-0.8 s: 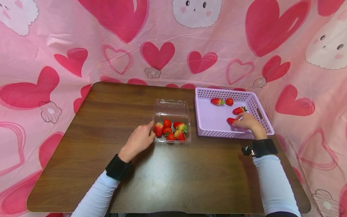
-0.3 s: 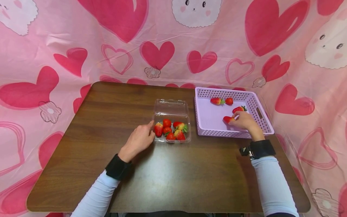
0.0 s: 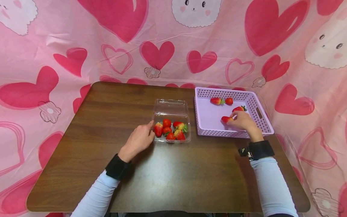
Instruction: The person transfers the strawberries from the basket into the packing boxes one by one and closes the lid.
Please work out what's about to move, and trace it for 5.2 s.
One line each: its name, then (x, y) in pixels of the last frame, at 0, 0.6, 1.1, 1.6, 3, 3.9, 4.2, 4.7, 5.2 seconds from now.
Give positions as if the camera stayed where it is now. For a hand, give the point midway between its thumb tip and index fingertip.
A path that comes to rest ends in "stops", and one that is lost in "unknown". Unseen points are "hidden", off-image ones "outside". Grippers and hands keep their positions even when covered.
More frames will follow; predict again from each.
long red strawberry with yellow top: (227, 121) (222, 120) (218, 118) (216, 119) (208, 118) (200, 119) (196, 120) (190, 122) (186, 125)
right hand: (230, 122) (225, 120) (222, 119) (219, 119) (211, 118) (202, 119) (198, 121) (192, 124) (187, 127)

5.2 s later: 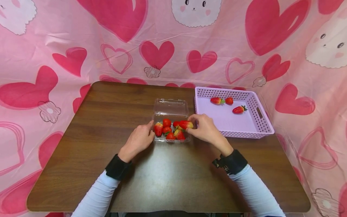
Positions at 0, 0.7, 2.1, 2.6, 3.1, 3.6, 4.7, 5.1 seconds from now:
long red strawberry with yellow top: (186, 125) (179, 126) (174, 126) stops
right hand: (187, 127) (180, 130) (174, 129) (174, 128) (175, 128) (177, 126) (188, 113) (200, 105)

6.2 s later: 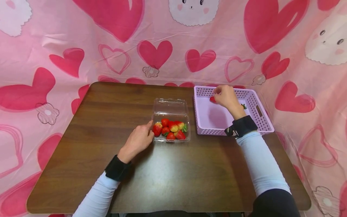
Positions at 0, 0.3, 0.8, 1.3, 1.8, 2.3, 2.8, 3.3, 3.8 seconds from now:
right hand: (216, 94) (218, 93) (220, 94) (220, 93) (219, 96) (218, 100) (217, 101) (216, 103) (216, 105)

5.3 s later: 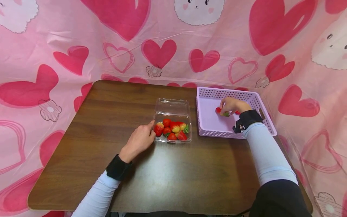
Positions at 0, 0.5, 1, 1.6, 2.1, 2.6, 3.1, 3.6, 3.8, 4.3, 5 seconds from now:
long red strawberry with green leaves: (221, 111) (220, 111) (219, 112) (216, 112) (215, 113) (212, 114) (210, 115) (209, 115) (209, 115) (207, 114) (202, 114)
right hand: (222, 112) (221, 111) (219, 112) (217, 113) (215, 114) (214, 115) (211, 116) (210, 116) (210, 116) (210, 114) (204, 115)

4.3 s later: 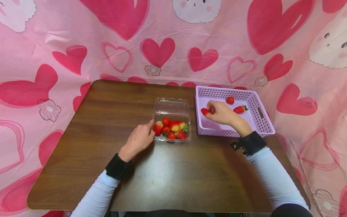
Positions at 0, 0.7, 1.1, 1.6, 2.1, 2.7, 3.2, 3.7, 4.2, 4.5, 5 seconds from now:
long red strawberry with green leaves: (206, 113) (201, 113) (194, 114) (186, 116) (181, 120) (176, 125) (173, 126) (171, 129) (167, 130) (166, 131) (165, 132)
right hand: (208, 113) (203, 113) (196, 114) (188, 117) (182, 121) (176, 125) (173, 127) (170, 130) (167, 132) (165, 134) (162, 135)

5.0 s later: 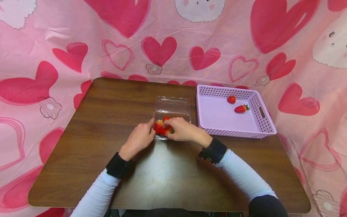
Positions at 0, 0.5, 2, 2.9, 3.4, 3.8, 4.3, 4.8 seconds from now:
right hand: (163, 134) (162, 134) (165, 134) (178, 121) (195, 111) (208, 108) (219, 107) (229, 106)

